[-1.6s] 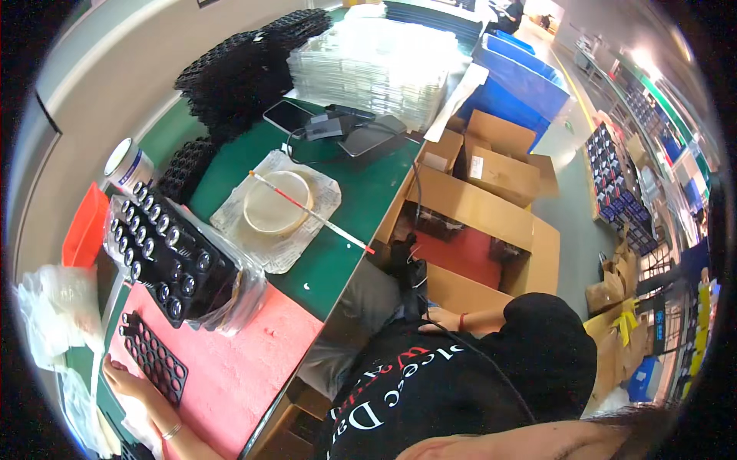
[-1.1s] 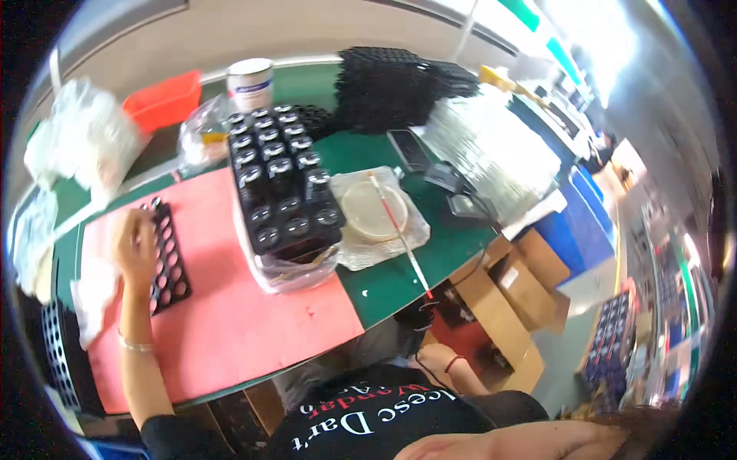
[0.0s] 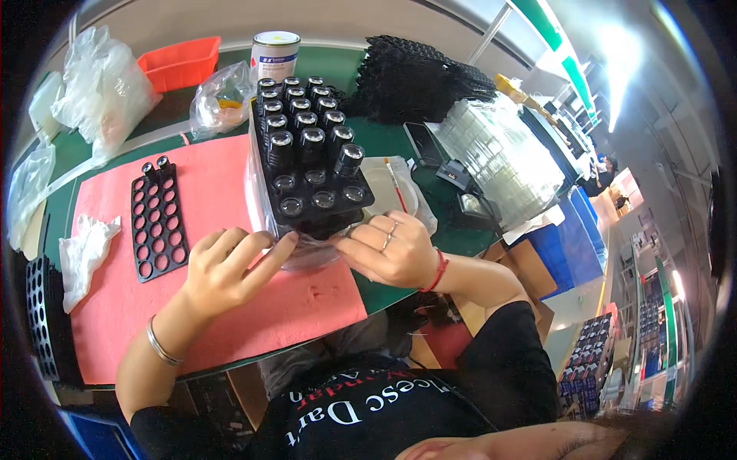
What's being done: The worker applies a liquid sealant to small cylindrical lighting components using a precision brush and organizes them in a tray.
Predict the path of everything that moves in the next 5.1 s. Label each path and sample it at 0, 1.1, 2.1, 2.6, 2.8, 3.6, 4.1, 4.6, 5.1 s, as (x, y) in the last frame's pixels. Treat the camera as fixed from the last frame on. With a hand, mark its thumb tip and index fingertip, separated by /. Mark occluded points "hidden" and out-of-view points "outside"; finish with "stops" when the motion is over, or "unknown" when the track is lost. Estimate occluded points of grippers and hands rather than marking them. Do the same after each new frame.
left hand: (267, 259)/(287, 237) (269, 262)/(273, 256) (279, 271)/(286, 259) (285, 269)/(291, 259) (288, 270)/(291, 264) (294, 275)/(287, 273) (285, 268)/(270, 271) (247, 135)/(240, 136) (254, 108)/(253, 111)
right hand: (354, 251)/(346, 243) (336, 260)/(323, 248) (362, 243)/(348, 235) (367, 245)/(359, 238) (368, 263)/(363, 260) (352, 258)/(343, 243) (353, 257)/(342, 244) (359, 135)/(357, 131) (335, 124)/(314, 104)

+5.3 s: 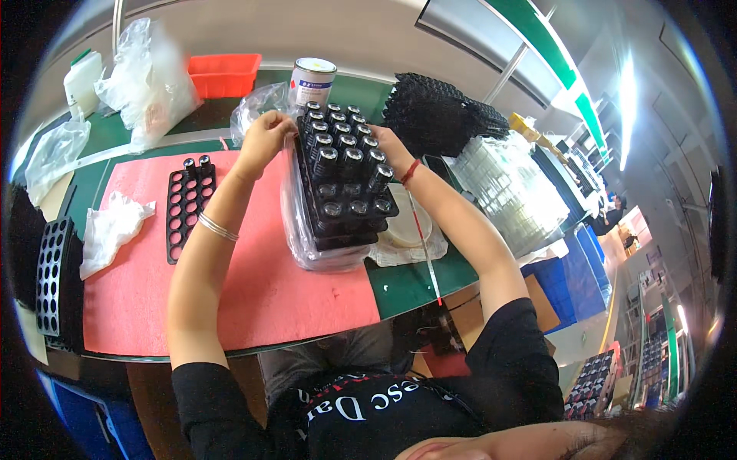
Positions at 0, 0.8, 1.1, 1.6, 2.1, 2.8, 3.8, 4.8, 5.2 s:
stack of black trays with cylindrical lens components: (344, 176) (347, 175) (348, 173) (349, 173) (349, 173) (349, 172) (346, 172) (328, 179) (319, 176)
clear plastic tray bag: (326, 259) (329, 259) (330, 257) (333, 257) (332, 257) (331, 258) (329, 259) (317, 265) (307, 265)
left hand: (292, 121)/(294, 127) (294, 142)/(292, 139) (293, 143)/(292, 142) (294, 144)/(291, 152) (293, 157)/(287, 154) (290, 153)/(292, 153) (287, 158)/(286, 164) (285, 153)/(286, 156) (286, 149)/(289, 154)
right hand: (362, 148)/(346, 130) (356, 146)/(347, 135) (357, 148)/(346, 131) (358, 148)/(349, 137) (359, 154)/(351, 150) (358, 161)/(351, 152) (356, 156)/(348, 148) (347, 155)/(340, 146) (337, 159)/(335, 160)

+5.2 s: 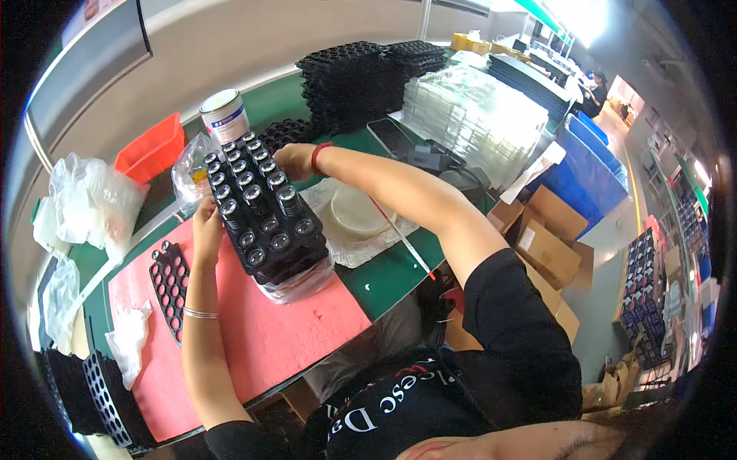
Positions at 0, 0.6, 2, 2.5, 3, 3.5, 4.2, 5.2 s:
stack of black trays with cylindrical lens components: (263, 207) (257, 213) (265, 222) (265, 222) (265, 222) (266, 225) (269, 227) (273, 240)
clear plastic tray bag: (297, 287) (295, 289) (296, 284) (296, 288) (307, 287) (307, 286) (306, 289) (310, 300)
left hand: (222, 199)/(227, 201) (223, 211)/(222, 202) (287, 300)/(271, 294) (280, 304)/(274, 310) (302, 304)/(294, 294) (290, 297)/(289, 298) (294, 304)/(292, 299) (343, 340)/(308, 309)
right hand: (279, 176)/(278, 177) (310, 192)/(300, 182) (321, 304)/(313, 272) (322, 309)/(316, 276) (324, 293)/(319, 274) (326, 293)/(317, 275) (327, 297)/(306, 280) (353, 334)/(325, 289)

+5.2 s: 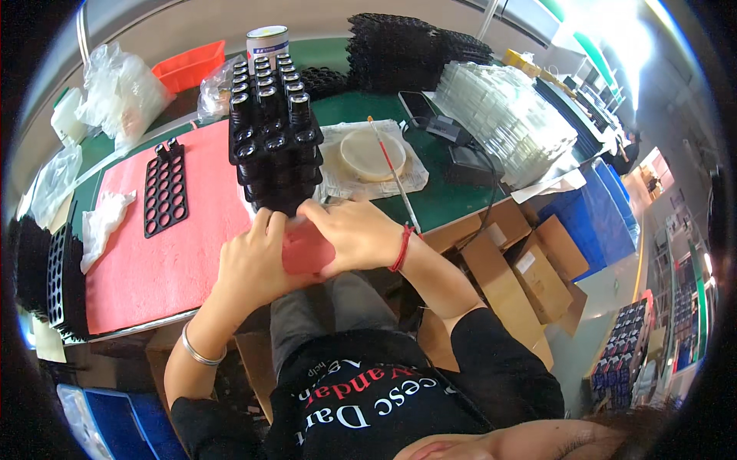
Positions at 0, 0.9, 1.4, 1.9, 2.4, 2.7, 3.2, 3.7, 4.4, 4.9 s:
stack of black trays with cylindrical lens components: (274, 133) (275, 192) (267, 197) (272, 199) (273, 195) (273, 196) (274, 196) (276, 203) stops
clear plastic tray bag: (290, 221) (314, 293) (308, 307) (323, 306) (320, 308) (318, 310) (327, 309) (325, 310) hidden hidden
left hand: (310, 276)/(285, 227) (289, 308)/(280, 318) (286, 315)/(287, 309) (298, 318)/(304, 311) (301, 316)/(304, 310) (310, 322)/(309, 316) (308, 319)/(311, 309) (301, 316)/(311, 308) (266, 322)/(268, 319) (299, 316)/(294, 306)
right hand: (322, 273)/(309, 214) (321, 314)/(316, 305) (344, 306)/(336, 300) (351, 300)/(345, 300) (346, 304)/(336, 300) (345, 305)/(335, 299) (345, 303)/(344, 299) (330, 308)/(339, 303) (343, 292)/(346, 301) (338, 297)/(342, 303)

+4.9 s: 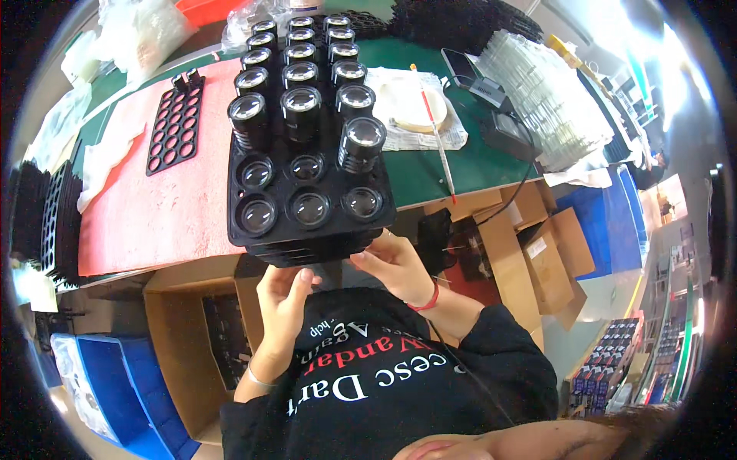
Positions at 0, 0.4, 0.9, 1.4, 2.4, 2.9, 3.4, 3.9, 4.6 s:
stack of black trays with cylindrical lens components: (306, 140) (305, 141) (313, 138) (320, 133) (317, 134) (321, 134) (317, 137) (315, 137) (309, 139)
left hand: (308, 270)/(303, 258) (293, 268)/(265, 258) (288, 264)/(264, 256) (296, 263)/(285, 269) (293, 265)/(280, 267) (300, 260)/(290, 257) (326, 254)/(321, 255) (323, 252)/(322, 244) (336, 305)/(329, 309)
right hand: (353, 254)/(356, 261) (344, 273)/(349, 258) (330, 286)/(323, 264) (334, 277)/(330, 260) (326, 283)/(325, 262) (339, 281)/(332, 261) (344, 271)/(346, 252) (344, 270)/(348, 246) (337, 268)/(340, 258)

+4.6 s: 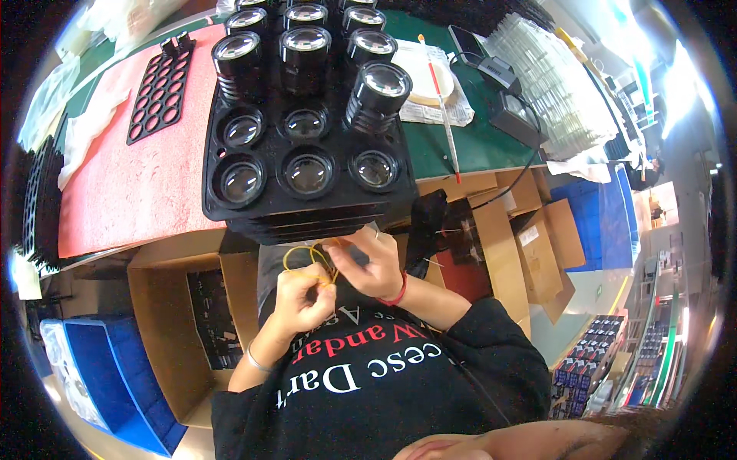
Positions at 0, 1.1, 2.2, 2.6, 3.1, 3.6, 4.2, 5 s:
stack of black trays with cylindrical lens components: (309, 106) (308, 105) (309, 106) (307, 106) (303, 111) (288, 130) stops
yellow rubber band: (309, 260) (262, 249) (273, 262) (285, 268) (287, 261) (308, 266) (299, 270) (335, 263)
left hand: (331, 288)/(323, 292) (293, 237)/(298, 236) (291, 247)/(301, 270) (278, 266)/(299, 286) (294, 260)/(314, 265) (300, 254)/(328, 257) (319, 258)/(332, 266) (311, 261)/(310, 246)
right hand: (334, 248)/(337, 237) (322, 248)/(320, 236) (319, 264)/(318, 264) (320, 297)/(319, 290) (327, 273)/(334, 266) (329, 264)/(335, 253) (336, 255)/(337, 252) (345, 254)/(342, 250)

